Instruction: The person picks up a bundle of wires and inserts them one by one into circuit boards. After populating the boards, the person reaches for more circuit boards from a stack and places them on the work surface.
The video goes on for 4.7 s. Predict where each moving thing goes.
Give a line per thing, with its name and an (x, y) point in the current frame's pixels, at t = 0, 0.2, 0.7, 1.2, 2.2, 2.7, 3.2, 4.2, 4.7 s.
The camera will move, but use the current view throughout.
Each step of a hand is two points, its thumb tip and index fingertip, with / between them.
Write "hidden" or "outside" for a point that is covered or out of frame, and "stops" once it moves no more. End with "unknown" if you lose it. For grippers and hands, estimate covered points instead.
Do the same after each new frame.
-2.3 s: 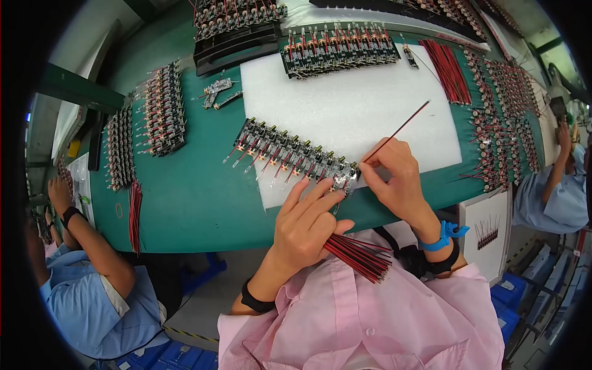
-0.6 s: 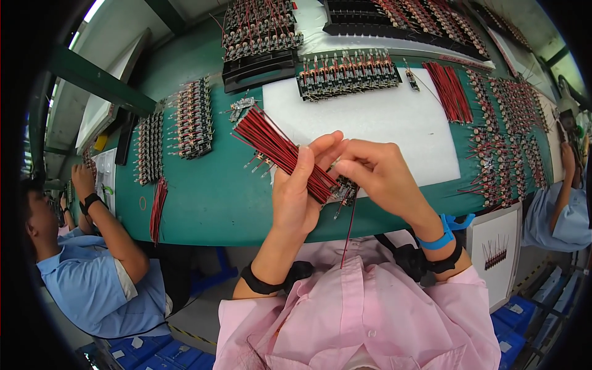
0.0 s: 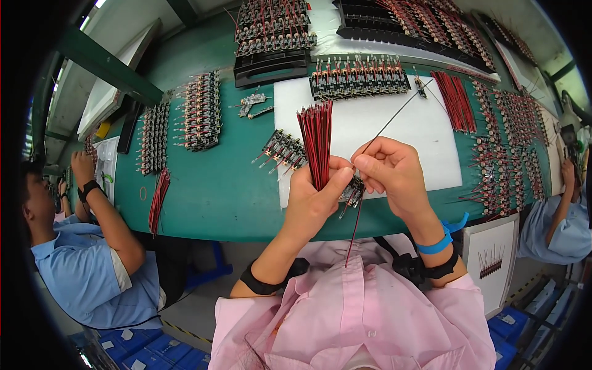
bundle of red and black wires: (317, 148) (317, 149) (310, 150) (308, 155) (244, 209) (235, 207) (235, 207) (217, 197) (288, 146)
single red and black wire: (388, 122) (383, 123) (379, 124) (387, 127) (405, 142) (403, 143) (403, 147) (340, 230) (334, 228)
left hand: (346, 168)/(350, 171) (346, 170)/(349, 172) (340, 172)/(344, 178) (338, 175)/(341, 178) (276, 192)/(276, 209) (257, 191)/(256, 211) (257, 191)/(255, 210) (250, 184)/(254, 205) (306, 137)/(334, 132)
right hand: (359, 159)/(359, 162) (358, 161)/(356, 166) (353, 163)/(351, 166) (350, 168)/(350, 169) (373, 173)/(375, 171) (368, 174)/(372, 173) (368, 174)/(372, 173) (370, 183)/(364, 178) (332, 166)/(334, 165)

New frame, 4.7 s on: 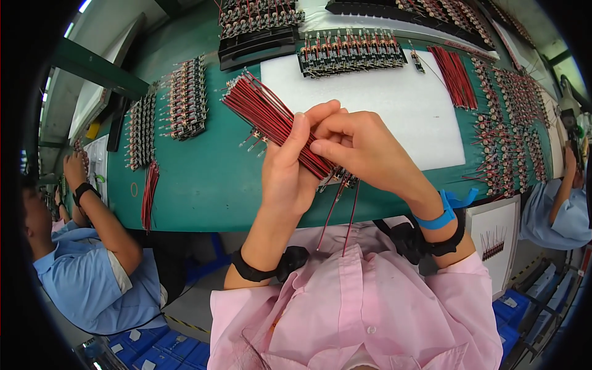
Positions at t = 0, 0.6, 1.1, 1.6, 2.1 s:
bundle of red and black wires: (276, 125) (271, 118) (286, 125) (271, 144) (258, 161)
single red and black wire: hidden (361, 83) (362, 87) (353, 86) (384, 98)
left hand: (294, 114)/(326, 108) (303, 127)/(315, 136) (321, 147)/(324, 152) unknown
right hand: (325, 144)/(328, 143) (341, 119)/(334, 128) (333, 139)/(332, 142) (328, 148)/(328, 149) (341, 149)/(342, 147)

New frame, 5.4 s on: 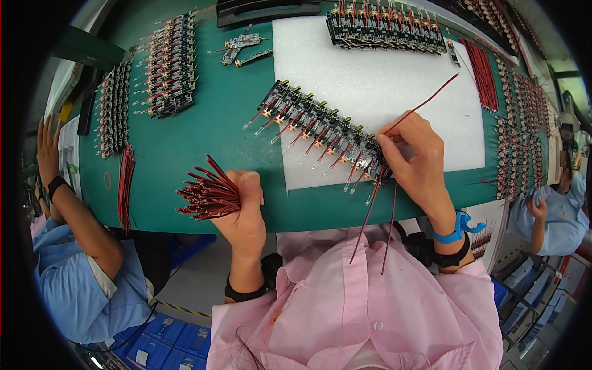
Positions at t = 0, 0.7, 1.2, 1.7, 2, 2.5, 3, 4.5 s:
bundle of red and black wires: hidden hidden (205, 199) (208, 116) (285, 100) (268, 98) (268, 108) (193, 212)
single red and black wire: (424, 104) (414, 91) (405, 117) (338, 204) stops
single red and black wire: hidden hidden hidden hidden hidden hidden (362, 27) (391, 60)
right hand: (385, 139)/(390, 139) (383, 137)/(388, 134) (384, 143)/(386, 138) (397, 135)/(393, 127) (348, 128)/(349, 124) (353, 124)/(354, 122) (377, 113)/(376, 123) (376, 126)/(380, 128)

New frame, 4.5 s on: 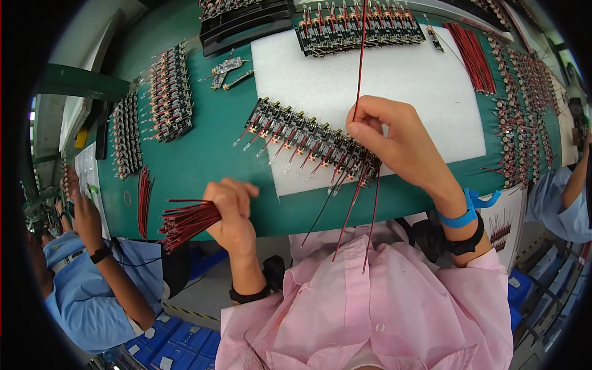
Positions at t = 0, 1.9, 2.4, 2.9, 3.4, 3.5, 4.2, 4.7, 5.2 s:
bundle of red and black wires: (194, 220) hidden hidden hidden (219, 213) (215, 211) (212, 140) (227, 135) (223, 142)
single red and black wire: (361, 60) (340, 70) (348, 73) (359, 91) (353, 89) (337, 109) (307, 212) stops
right hand: (355, 129)/(360, 130) (354, 130)/(361, 128) (356, 132)/(360, 130) (357, 133)/(361, 132) (355, 136)/(358, 134) (357, 137)/(356, 133) (315, 134)/(307, 132) (303, 138)/(305, 140) (305, 141)/(312, 148)

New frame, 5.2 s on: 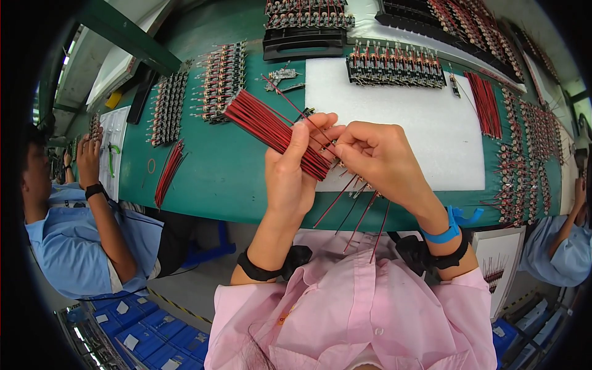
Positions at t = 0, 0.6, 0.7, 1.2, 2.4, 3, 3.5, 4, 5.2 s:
bundle of red and black wires: (276, 132) (299, 128) (300, 128) (299, 136) (232, 199) (233, 200) (220, 147) (274, 119) (314, 117)
single red and black wire: (298, 111) (373, 104) (369, 100) (374, 102) (397, 103) (392, 118) (345, 194) (353, 193) (353, 193)
left hand: (301, 121)/(324, 119) (332, 151)/(334, 155) (330, 150)/(332, 156) (326, 157)/(326, 163) (263, 178)/(264, 199) (265, 177)/(265, 200) (238, 150)/(256, 170) (288, 103)/(317, 102) (334, 140)/(335, 148)
right hand: (342, 147)/(345, 155) (344, 139)/(346, 140) (342, 140)/(343, 143) (340, 155)/(342, 157) (369, 143)/(375, 145) (372, 146)/(373, 143) (371, 153)/(367, 150) (356, 131)/(358, 134) (343, 136)/(342, 137)

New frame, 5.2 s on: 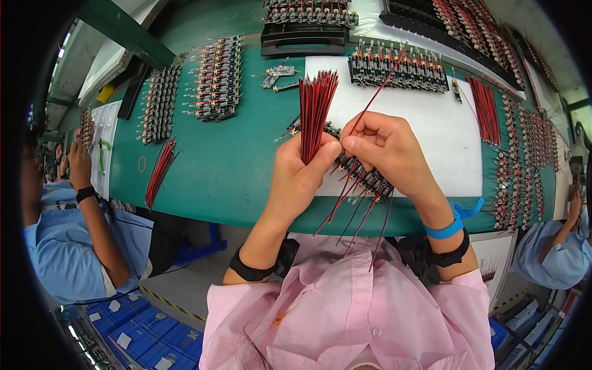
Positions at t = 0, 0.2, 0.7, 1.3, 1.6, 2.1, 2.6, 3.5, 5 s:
bundle of red and black wires: (314, 118) (317, 122) (311, 125) (259, 161) (267, 159) (272, 159) (278, 150) (295, 182) (284, 161)
single red and black wire: (377, 92) (377, 92) (367, 89) (382, 97) (385, 95) (389, 94) (378, 93) (394, 99) (386, 91)
left hand: (334, 143)/(335, 152) (334, 144)/(333, 152) (329, 147)/(328, 152) (288, 170)/(291, 170) (290, 171)/(292, 170) (291, 168)/(294, 168) (295, 165)/(297, 166) (304, 185)/(300, 184) (296, 171)/(299, 173)
right hand: (345, 140)/(343, 140) (345, 144)/(348, 147) (341, 149)/(343, 150) (364, 138)/(368, 139) (363, 138)/(367, 139) (362, 136)/(369, 139) (361, 135)/(368, 136) (366, 141)/(374, 144) (363, 136)/(371, 141)

